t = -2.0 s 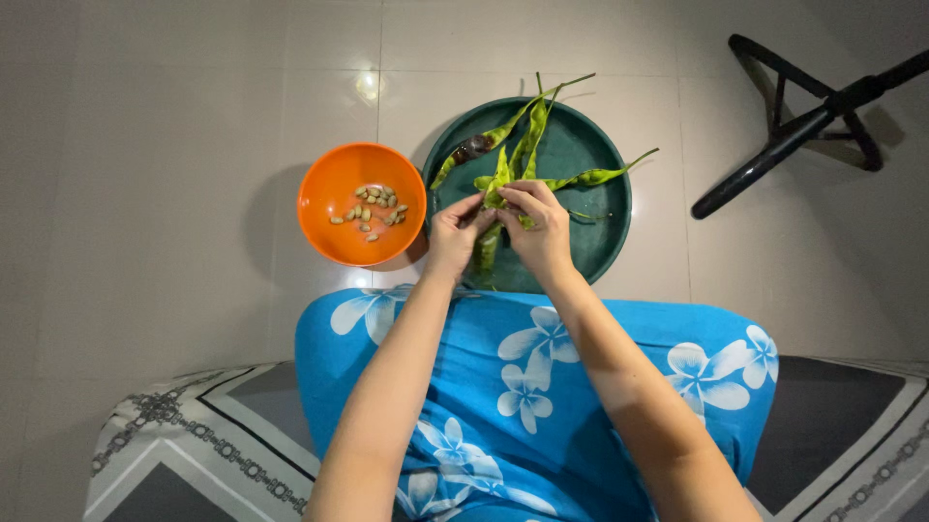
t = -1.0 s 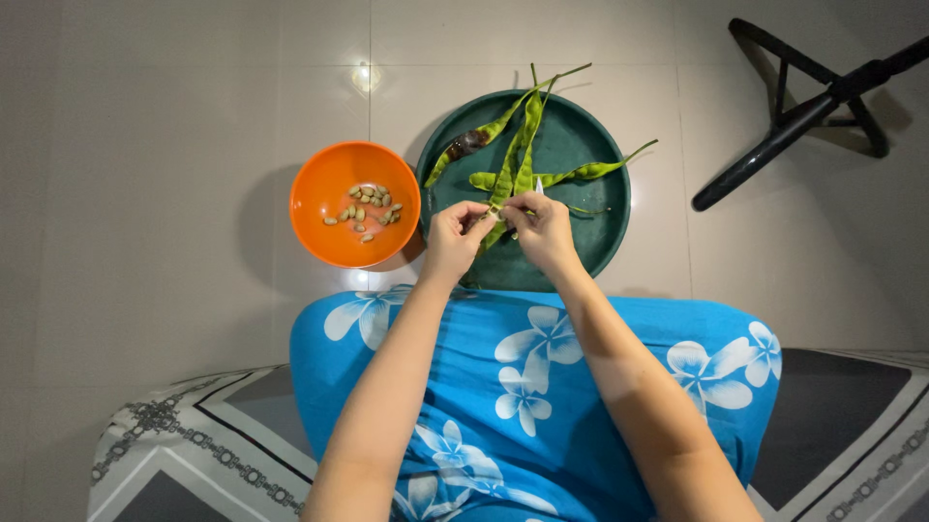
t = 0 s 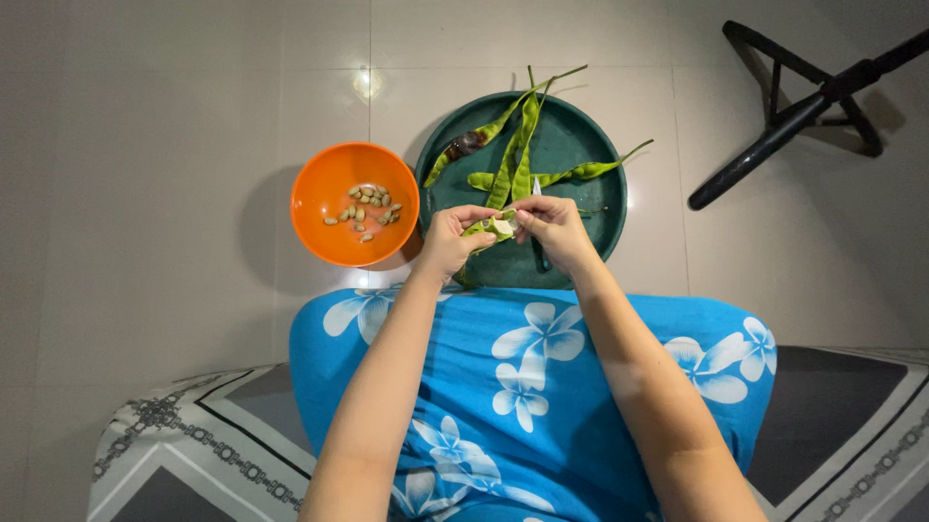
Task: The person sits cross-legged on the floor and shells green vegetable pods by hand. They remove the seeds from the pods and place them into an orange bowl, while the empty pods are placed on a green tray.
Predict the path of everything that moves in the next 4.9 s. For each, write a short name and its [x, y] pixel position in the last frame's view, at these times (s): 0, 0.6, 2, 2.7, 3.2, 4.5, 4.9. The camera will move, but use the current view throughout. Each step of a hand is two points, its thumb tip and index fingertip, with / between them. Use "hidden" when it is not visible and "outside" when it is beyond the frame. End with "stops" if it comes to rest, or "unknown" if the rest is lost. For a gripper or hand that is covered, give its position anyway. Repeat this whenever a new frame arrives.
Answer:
long curved green bean pod: [486, 231] [487, 231] [475, 208] [477, 225] stops
left hand: [494, 240]/[499, 216] [498, 242]/[503, 220] [473, 214]/[474, 207] [482, 227]/[485, 217] [483, 228]/[488, 217] [487, 220]/[488, 215] [490, 224]/[487, 219]
right hand: [515, 213]/[507, 209] [514, 224]/[511, 215] [487, 218]/[487, 196] [492, 222]/[491, 217] [503, 211]/[496, 213] [497, 217]/[495, 208] [504, 220]/[504, 215]

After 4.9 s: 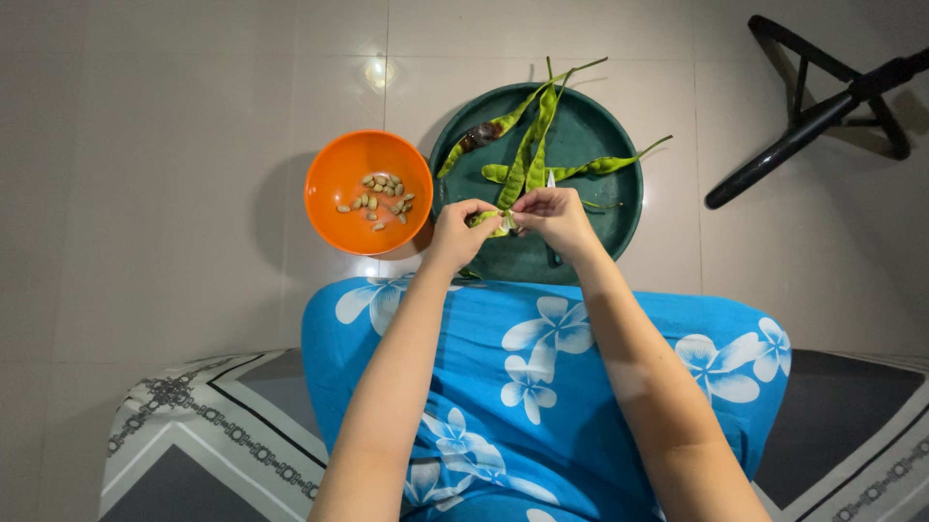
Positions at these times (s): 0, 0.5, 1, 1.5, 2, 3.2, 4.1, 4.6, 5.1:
long curved green bean pod: [491, 222] [494, 224] [495, 224] [481, 225] [473, 214] [481, 220] [490, 232] [494, 231] [482, 217]
left hand: [500, 219]/[497, 215] [501, 219]/[502, 213] [495, 216]/[499, 210] [479, 216]/[476, 213] [469, 195]/[479, 198] [493, 218]/[493, 216] [503, 232]/[505, 229] [497, 226]/[502, 224] [493, 212]/[492, 207]
right hand: [515, 216]/[515, 211] [517, 209]/[515, 205] [524, 206]/[518, 204] [513, 147]/[484, 155] [513, 174]/[503, 173] [502, 217]/[502, 212] [509, 232]/[515, 227] [510, 218]/[509, 225] [525, 203]/[519, 195]

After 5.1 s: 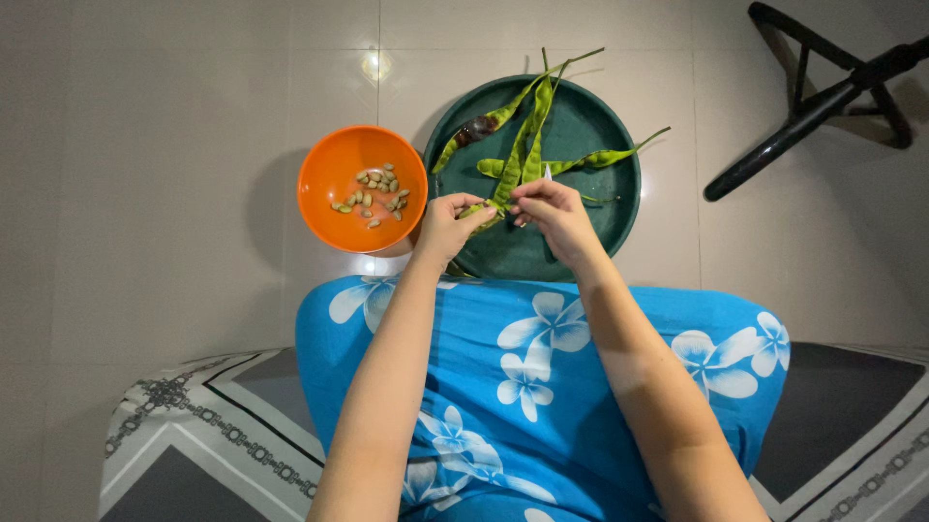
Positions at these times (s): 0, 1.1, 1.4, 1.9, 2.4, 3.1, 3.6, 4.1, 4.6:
long curved green bean pod: [480, 216] [489, 221] [494, 222] [493, 232] [493, 226] [494, 222] [471, 237] stops
pale green bean seed: hidden hidden hidden [506, 223] [506, 204] [517, 197] [550, 168] hidden hidden
left hand: [491, 211]/[490, 206] [494, 217]/[489, 199] [505, 219]/[500, 203] [501, 224]/[504, 205] [507, 213]/[504, 205] [513, 203]/[516, 195] [542, 171]/[545, 162] [451, 194]/[450, 185] [400, 196]/[398, 196]
right hand: [523, 201]/[517, 194] [490, 221]/[504, 210] [505, 214]/[510, 215] [515, 212]/[515, 223] [512, 200]/[508, 215] [514, 208]/[521, 194] [571, 160]/[560, 166] [550, 165]/[531, 181] [477, 198]/[484, 198]

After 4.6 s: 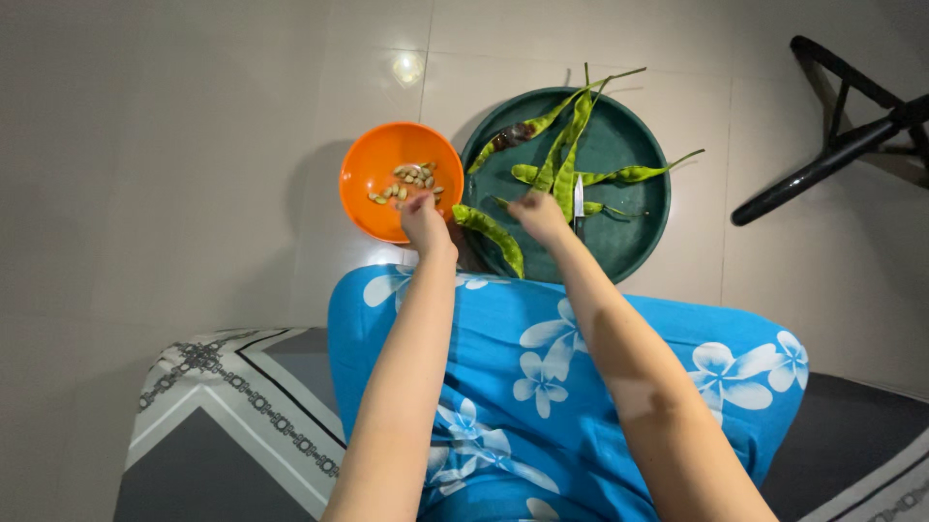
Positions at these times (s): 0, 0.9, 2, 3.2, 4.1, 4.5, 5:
long curved green bean pod: [493, 232] [629, 94] [606, 106] [609, 131] stops
slender twisted green bean pod: [586, 209] [586, 209] [586, 209] [586, 209] [598, 257] [611, 258] [605, 261]
black-handled small knife: [578, 207] [578, 207] [578, 207] [590, 217] [629, 249] [690, 247] [639, 288]
long-stemmed green bean pod: [607, 177] [607, 177] [543, 229] [484, 177] stops
flat green bean pod: [549, 165] [549, 165] [544, 165] [533, 182] stops
flat green bean pod: [569, 157] [569, 157] [521, 153] [520, 182] stops
left hand: [429, 195]/[426, 195] [506, 201]/[506, 195] [513, 235]/[523, 224] [490, 218]/[484, 219] [517, 240]/[515, 250] [535, 240]/[535, 224] [527, 227]/[526, 206]
right hand: [505, 204]/[512, 205] [643, 138]/[656, 128] [633, 132]/[634, 124] [557, 247]/[560, 233] [564, 238]/[573, 232] [577, 218]/[581, 225] [553, 231]/[550, 237]

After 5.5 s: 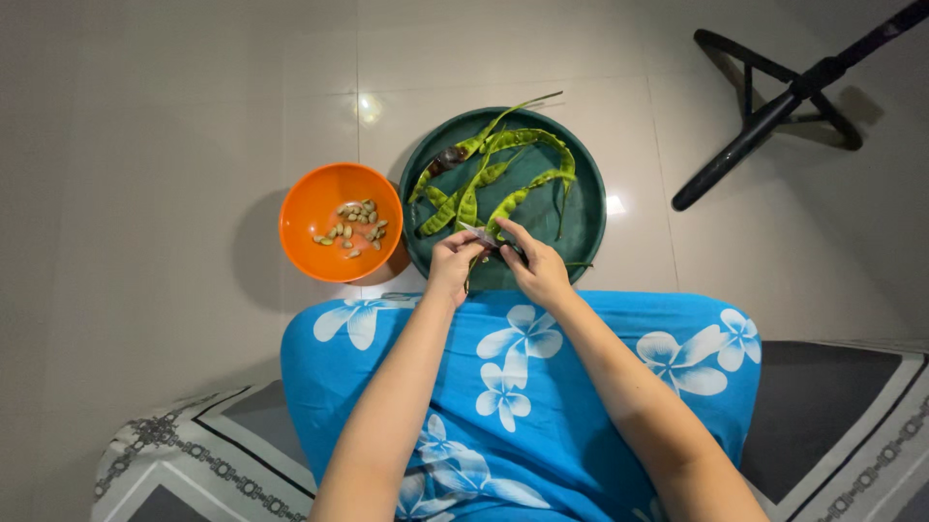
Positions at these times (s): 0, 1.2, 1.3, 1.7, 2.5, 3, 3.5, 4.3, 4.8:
slender twisted green bean pod: [517, 196] [502, 181] [503, 180] [511, 190] [505, 187] [512, 192] [504, 190] [514, 192] [514, 190]
black-handled small knife: [491, 241] [486, 223] [486, 223] [484, 230] [485, 229] [508, 240] [500, 231] [506, 212] [506, 209]
right hand: [503, 248]/[500, 217] [493, 236]/[494, 210] [491, 235]/[493, 211] [494, 241]/[489, 211] [496, 241]/[487, 210] [514, 232]/[502, 208] [508, 241]/[495, 212] [521, 226]/[505, 207] [524, 229]/[515, 198]

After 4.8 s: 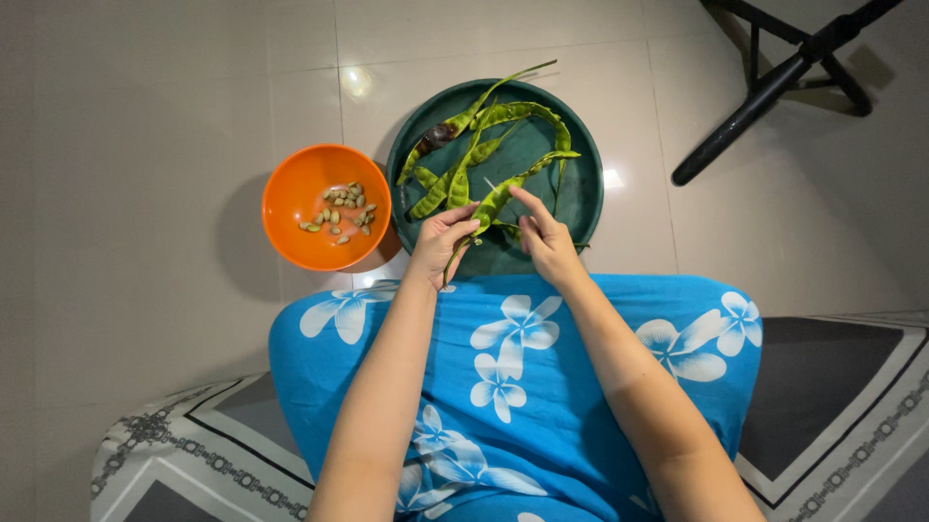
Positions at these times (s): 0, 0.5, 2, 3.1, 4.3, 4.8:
black-handled small knife: [502, 200] [503, 223] [500, 222] [498, 226] [493, 233] [496, 221]
left hand: [476, 222]/[480, 204] [475, 225]/[478, 204] [467, 220]/[468, 208] [478, 229]/[476, 219] [465, 231]/[473, 226] [469, 227]/[477, 210]
right hand: [521, 221]/[512, 188] [509, 232]/[502, 190] [506, 232]/[499, 190] [494, 230]/[502, 197] [507, 237]/[497, 204] [513, 235]/[502, 197]

